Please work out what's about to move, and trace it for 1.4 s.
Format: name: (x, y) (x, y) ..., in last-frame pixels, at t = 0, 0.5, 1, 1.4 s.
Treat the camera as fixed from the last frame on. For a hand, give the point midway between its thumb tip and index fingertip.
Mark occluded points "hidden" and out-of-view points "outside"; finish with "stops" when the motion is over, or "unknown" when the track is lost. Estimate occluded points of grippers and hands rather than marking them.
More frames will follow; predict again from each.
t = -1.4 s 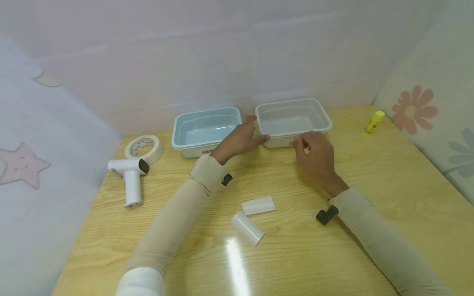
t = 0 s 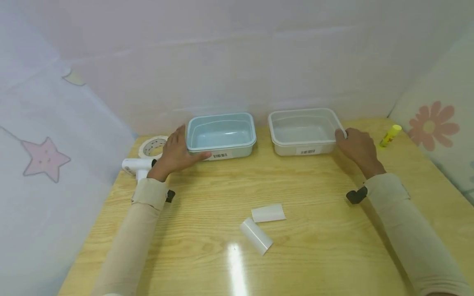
white plastic container with barcode label: (306, 132) (306, 132) (304, 127) (289, 111)
right hand: (337, 137) (334, 140) (332, 136) (319, 122)

